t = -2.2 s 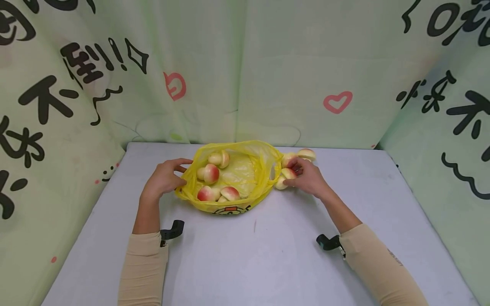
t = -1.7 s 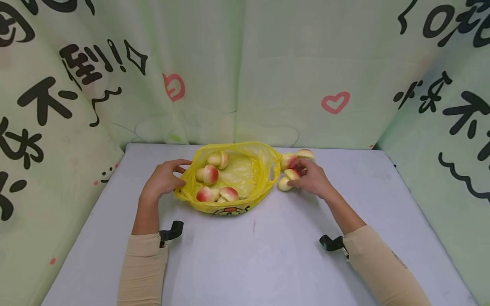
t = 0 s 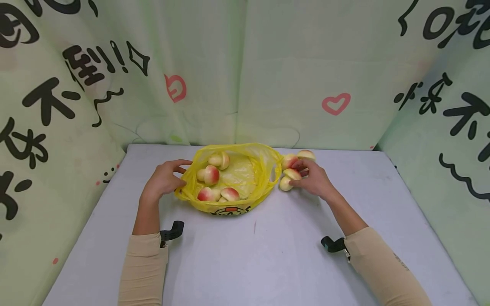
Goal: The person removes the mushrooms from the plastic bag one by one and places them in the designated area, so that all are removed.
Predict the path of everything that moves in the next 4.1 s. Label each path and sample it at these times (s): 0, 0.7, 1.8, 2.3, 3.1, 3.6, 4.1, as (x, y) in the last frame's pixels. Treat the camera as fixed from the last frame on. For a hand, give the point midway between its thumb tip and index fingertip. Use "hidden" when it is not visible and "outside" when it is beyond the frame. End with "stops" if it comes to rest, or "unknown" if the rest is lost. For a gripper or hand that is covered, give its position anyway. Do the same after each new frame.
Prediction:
right hand: (297, 175) (300, 170) (280, 164) (258, 170) (233, 186) (229, 191) (225, 190)

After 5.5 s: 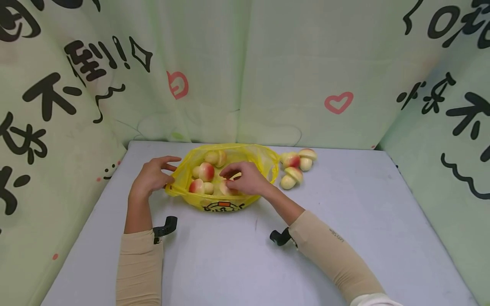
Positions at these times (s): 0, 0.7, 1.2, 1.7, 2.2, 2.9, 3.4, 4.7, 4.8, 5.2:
red and cream toy mushroom: (226, 188) (221, 189) (222, 189) (226, 186) (233, 182) (262, 171) (289, 165) (317, 176) stops
right hand: (231, 180) (228, 186) (228, 188) (231, 184) (240, 179) (268, 168) (296, 161) (322, 169) stops

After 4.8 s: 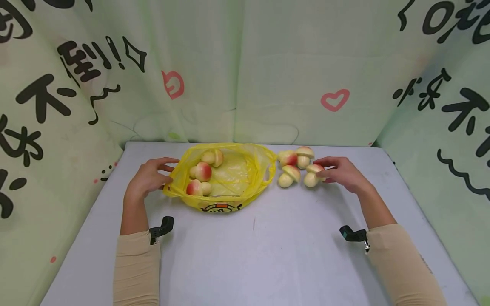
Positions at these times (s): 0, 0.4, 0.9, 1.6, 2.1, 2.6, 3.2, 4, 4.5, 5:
right hand: (319, 168) (320, 168) (319, 167) (319, 166) (322, 159) (317, 154) (295, 152) (257, 163) (235, 173) (219, 180)

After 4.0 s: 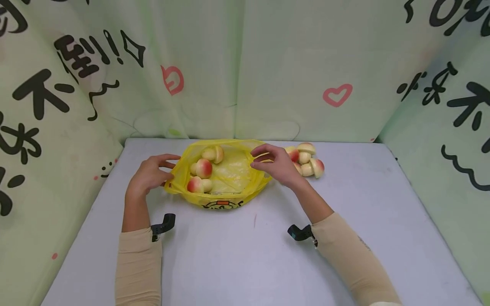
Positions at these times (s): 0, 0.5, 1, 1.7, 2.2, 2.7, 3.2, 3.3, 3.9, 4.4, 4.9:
red and cream toy mushroom: (199, 185) (199, 185) (199, 185) (199, 185) (198, 184) (198, 185) (199, 185) (200, 185) (207, 181) (213, 179) (224, 176)
right hand: (258, 160) (236, 170) (219, 177) (208, 181) (205, 184) (206, 185) (207, 185) (207, 185) (214, 182) (220, 178) (230, 176)

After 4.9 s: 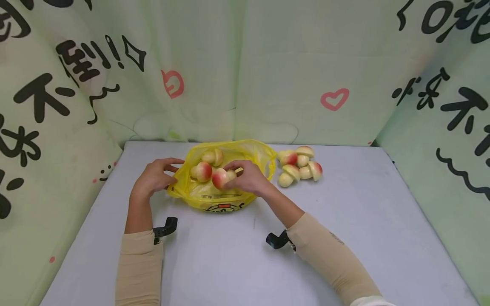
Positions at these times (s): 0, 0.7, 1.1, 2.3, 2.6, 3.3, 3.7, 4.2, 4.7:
red and cream toy mushroom: (224, 178) (239, 177) (247, 175) (280, 186) (283, 191) (283, 192) (284, 191) (284, 191) (279, 193)
right hand: (230, 178) (245, 177) (252, 177) (285, 187) (288, 190) (290, 191) (291, 190) (291, 189) (294, 185)

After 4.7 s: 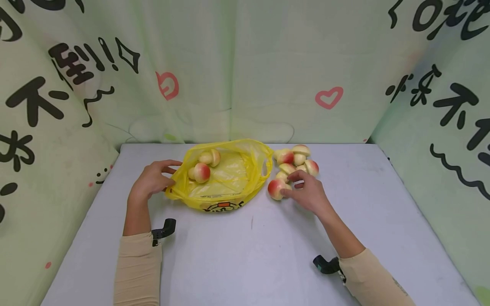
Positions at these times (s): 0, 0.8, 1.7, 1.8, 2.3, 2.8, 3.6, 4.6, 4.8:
right hand: (291, 184) (292, 180) (273, 170) (270, 169) (248, 163) (230, 160) (207, 164) (203, 170) (202, 171)

